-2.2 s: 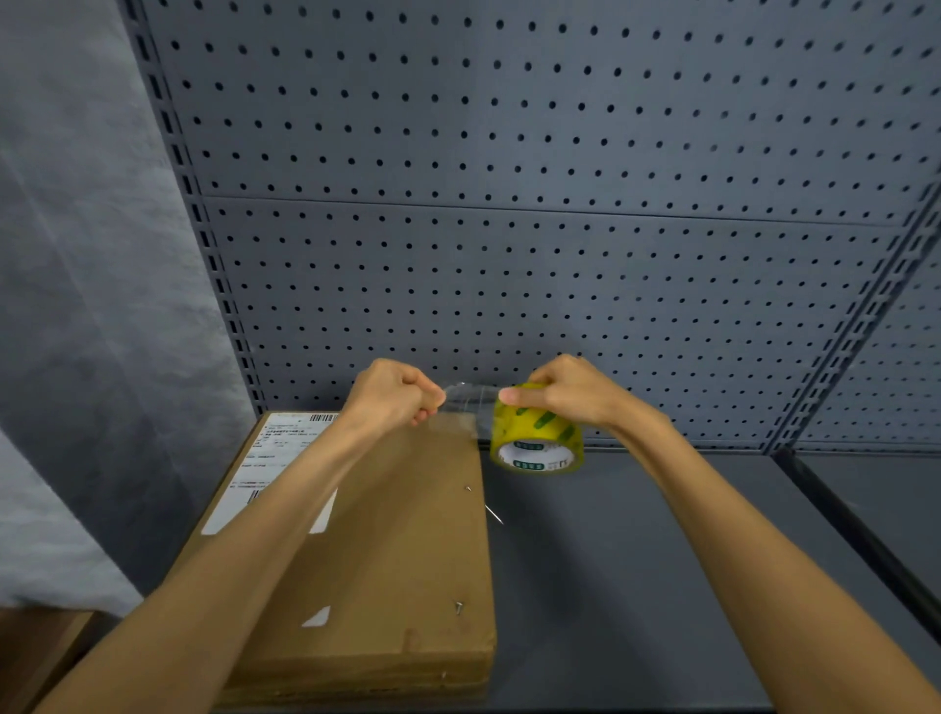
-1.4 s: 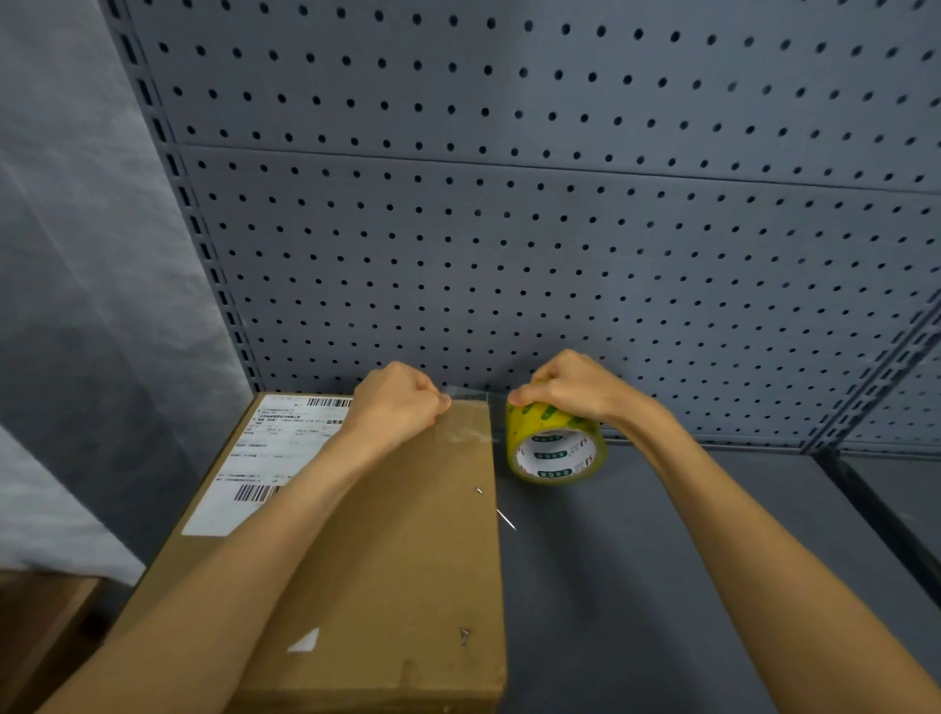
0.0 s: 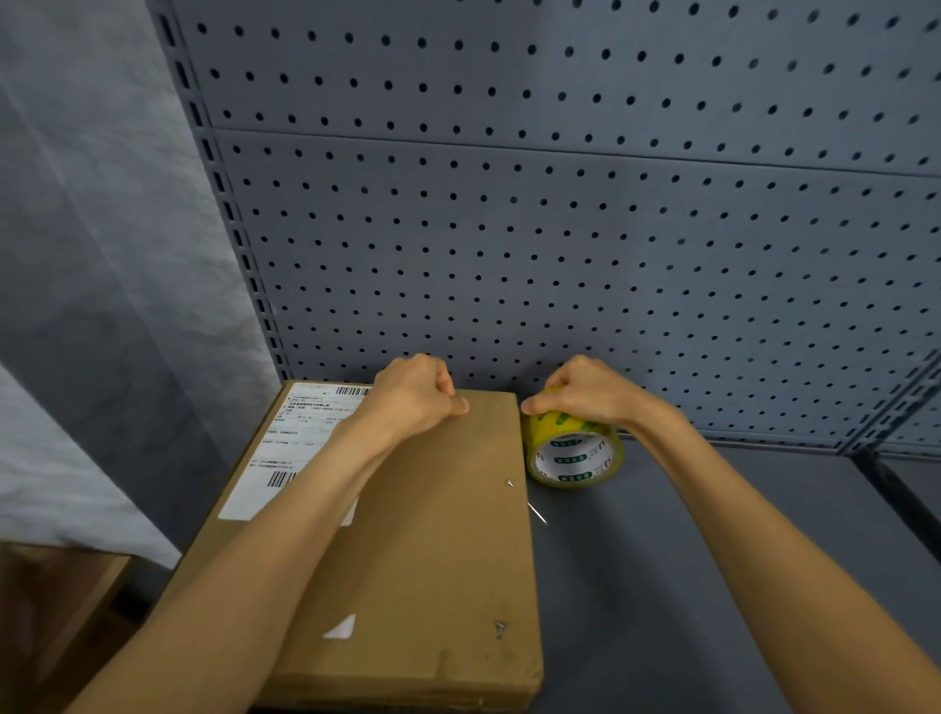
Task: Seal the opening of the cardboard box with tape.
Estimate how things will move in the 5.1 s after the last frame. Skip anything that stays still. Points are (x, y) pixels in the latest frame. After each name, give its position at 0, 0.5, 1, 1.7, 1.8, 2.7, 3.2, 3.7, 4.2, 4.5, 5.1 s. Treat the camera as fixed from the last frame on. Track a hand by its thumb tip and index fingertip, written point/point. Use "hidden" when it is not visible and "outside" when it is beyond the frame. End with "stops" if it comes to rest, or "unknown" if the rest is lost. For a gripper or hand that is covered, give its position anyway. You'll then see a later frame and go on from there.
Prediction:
yellow tape roll: (572, 448) (569, 448) (568, 442) (594, 445) (599, 448) (612, 446) (629, 450) stops
left hand: (468, 399)/(452, 399) (494, 403)/(489, 380) (514, 415)/(515, 369) (512, 418)/(513, 371) (512, 418)/(513, 371) (516, 416)/(517, 367) (513, 416)/(511, 369) (506, 398)/(500, 352) (505, 395)/(502, 369) (561, 363)/(554, 349) (929, 442)/(926, 427)
right hand: (518, 405)/(555, 409) (515, 408)/(553, 410) (547, 421)/(550, 389) (539, 442)/(544, 396) (540, 450)/(545, 399) (569, 452)/(575, 388) (582, 462)/(586, 395) (566, 463)/(574, 381) (569, 415)/(583, 379) (656, 378)/(655, 344) outside

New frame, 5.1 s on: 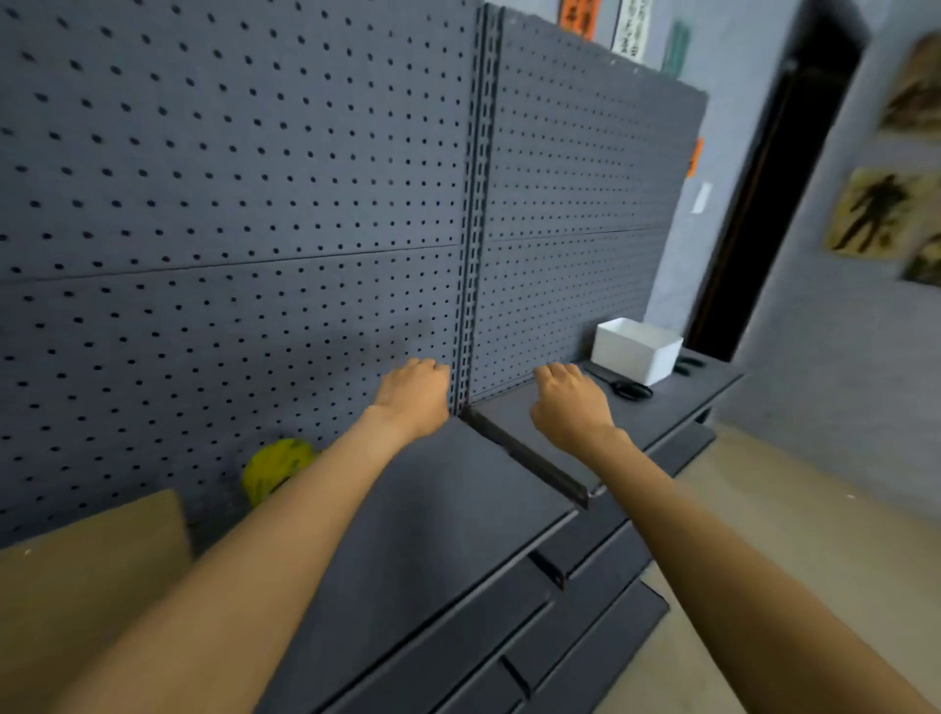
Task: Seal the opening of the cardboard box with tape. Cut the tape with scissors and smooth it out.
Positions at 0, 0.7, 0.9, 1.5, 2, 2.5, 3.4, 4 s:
black-handled scissors: (622, 386) (622, 386) (622, 386) (622, 386) (618, 383) (605, 355) (444, 406) (284, 463)
left hand: (433, 387)/(436, 379) (663, 379)/(655, 365) (638, 384)/(633, 374) (610, 381)/(601, 373) (592, 383)/(585, 380) (566, 362)/(557, 364) (380, 438)/(355, 428) (161, 527)/(145, 494)
right hand: (543, 394)/(542, 378) (741, 392)/(737, 374) (716, 388)/(711, 377) (653, 386)/(650, 384) (630, 390)/(635, 386) (612, 361)/(623, 364) (448, 416)/(473, 411) (277, 478)/(320, 467)

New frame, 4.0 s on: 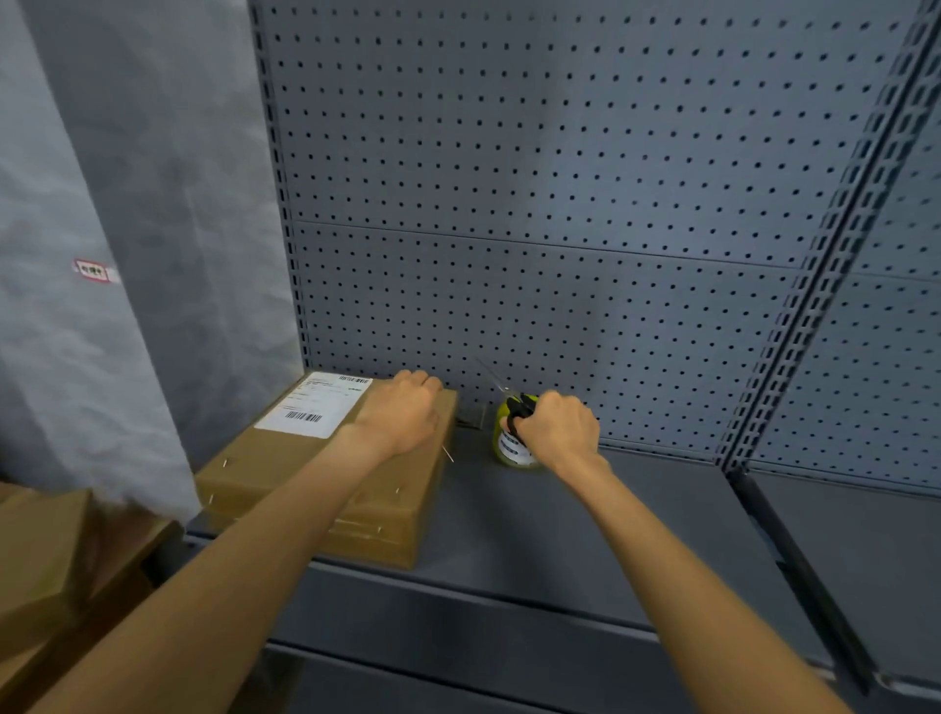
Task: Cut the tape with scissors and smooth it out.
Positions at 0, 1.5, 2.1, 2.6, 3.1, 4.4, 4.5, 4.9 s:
yellow tape roll: (516, 436) (528, 434) (532, 433) (533, 433) (532, 432) (532, 432) (532, 431) (532, 422)
black-handled scissors: (518, 408) (479, 460) (474, 444) (466, 442) (463, 438) (462, 424) stops
left hand: (432, 403)/(436, 381) (530, 407)/(519, 403) (535, 405)/(513, 412) (537, 406)/(510, 414) (538, 406)/(513, 414) (538, 405)/(519, 414) stops
right hand: (506, 413)/(540, 425) (481, 470)/(512, 517) (479, 454)/(487, 493) (476, 456)/(484, 501) (478, 453)/(482, 496) (480, 448)/(485, 485) stops

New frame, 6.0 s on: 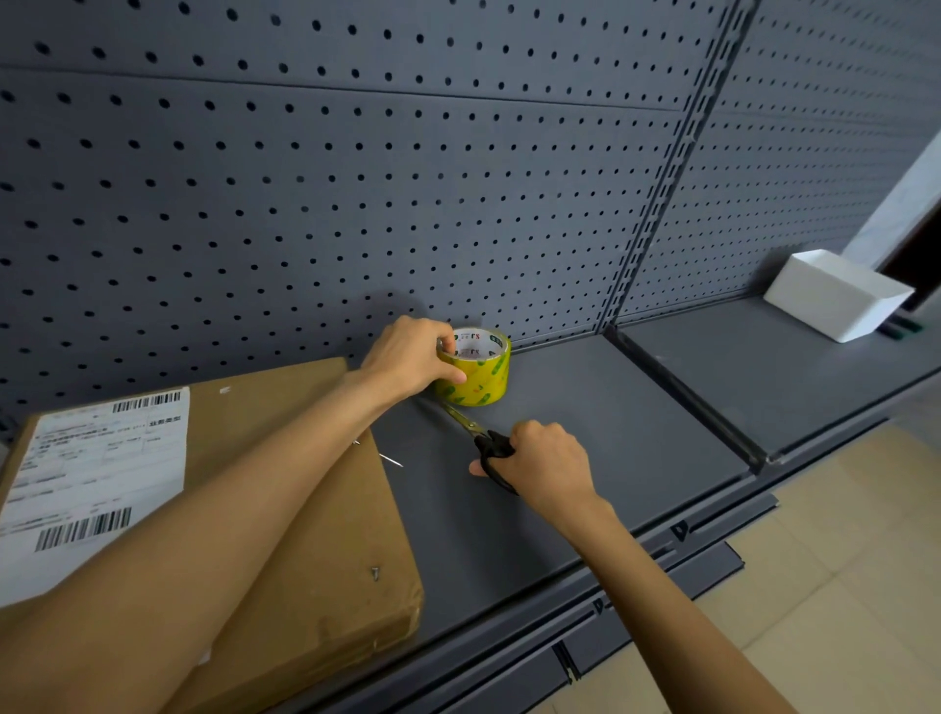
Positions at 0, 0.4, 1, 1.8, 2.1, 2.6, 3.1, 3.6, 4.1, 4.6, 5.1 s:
left hand: (469, 379)/(454, 356) (464, 369)/(454, 363) (390, 331)/(394, 335) (317, 350)/(309, 382) (301, 355)/(298, 381) (300, 353)/(298, 376) (300, 355)/(299, 371) (279, 354)/(289, 341) (277, 389)/(278, 349) (276, 389)/(275, 348) (299, 404)/(312, 362)
right hand: (467, 459)/(520, 459) (476, 451)/(507, 447) (501, 441)/(512, 438) (373, 363)/(380, 407) (361, 377)/(367, 407) (347, 400)/(355, 436) (349, 424)/(351, 414) (318, 373)/(320, 338) (287, 416)/(294, 400) (306, 412)/(311, 377) (316, 401)/(331, 380)

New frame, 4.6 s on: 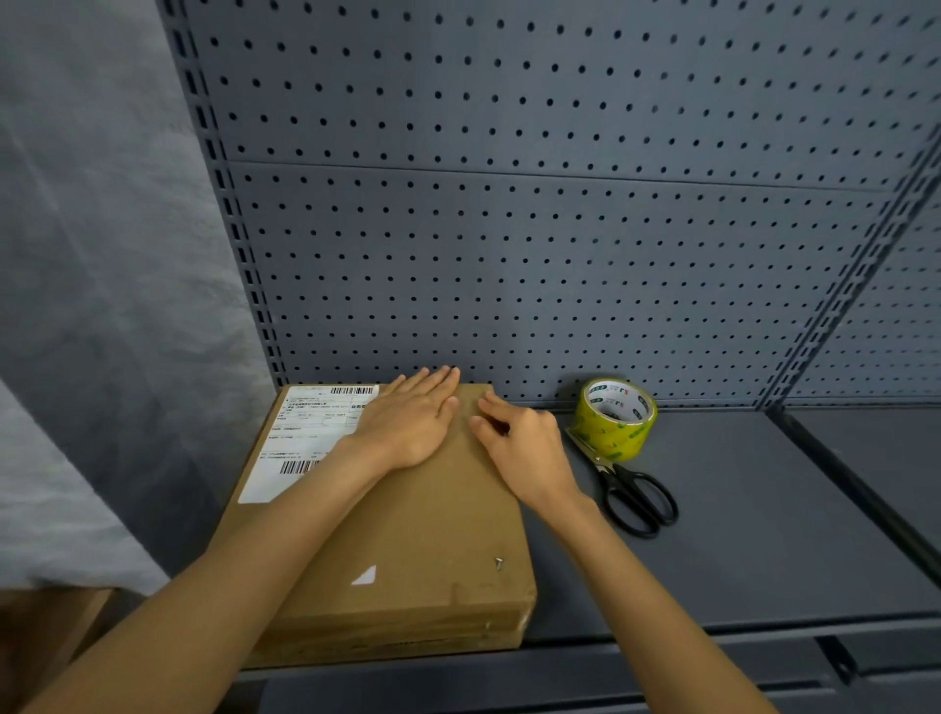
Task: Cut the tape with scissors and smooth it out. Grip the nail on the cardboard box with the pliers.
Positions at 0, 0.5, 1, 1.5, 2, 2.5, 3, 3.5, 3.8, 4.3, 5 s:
left hand: (454, 393)/(457, 362) (469, 408)/(483, 378) (459, 403)/(465, 368) (463, 405)/(475, 371) (456, 410)/(468, 377) (471, 411)/(487, 378) (450, 403)/(454, 370) (502, 372)/(501, 339) (682, 405)/(679, 375) outside outside
right hand: (473, 415)/(480, 390) (481, 409)/(491, 397) (474, 412)/(497, 396) (484, 411)/(473, 424) (474, 416)/(486, 385) (479, 412)/(495, 387) (484, 413)/(492, 459) (624, 393)/(637, 364) (874, 446)/(876, 402) outside outside

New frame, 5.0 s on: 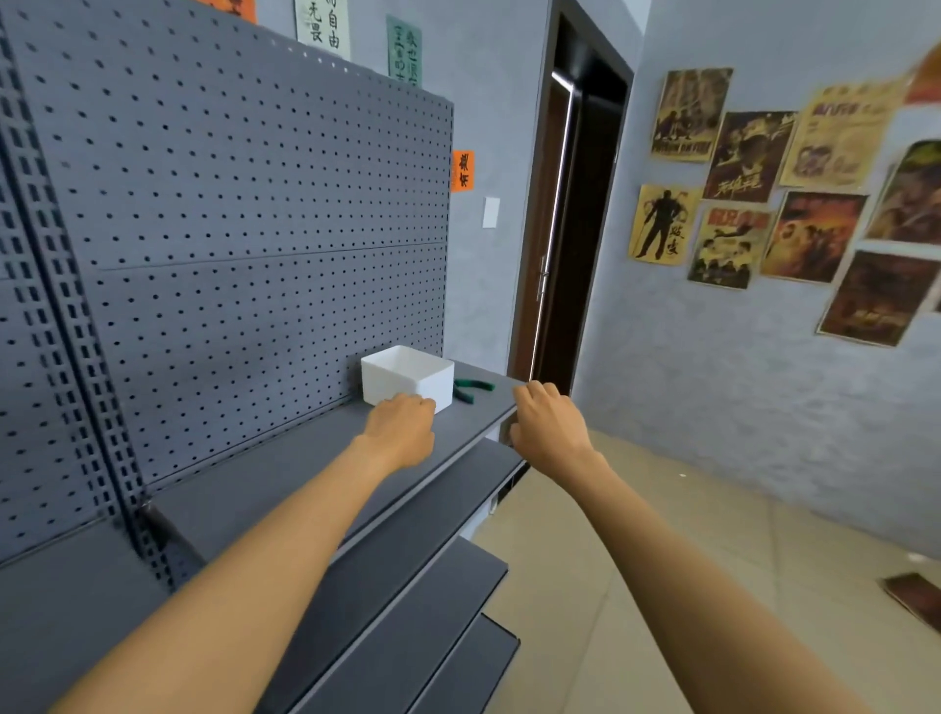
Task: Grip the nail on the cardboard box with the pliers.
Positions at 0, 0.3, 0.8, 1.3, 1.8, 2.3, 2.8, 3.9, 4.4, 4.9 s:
green-handled pliers: (468, 389) (468, 389) (468, 389) (456, 380) (472, 369) (464, 347) (403, 346) outside outside outside
left hand: (424, 419)/(420, 414) (422, 363)/(430, 350) (436, 356)/(428, 348) (433, 353)/(420, 347) (433, 340)/(420, 339) (420, 329)/(400, 331) (353, 362)/(329, 348) unknown
right hand: (522, 414)/(517, 399) (506, 354)/(504, 340) (479, 374)/(483, 365) (448, 389)/(469, 379) (466, 378)/(483, 378) (454, 347)/(462, 365) (401, 368)/(414, 345) outside outside outside

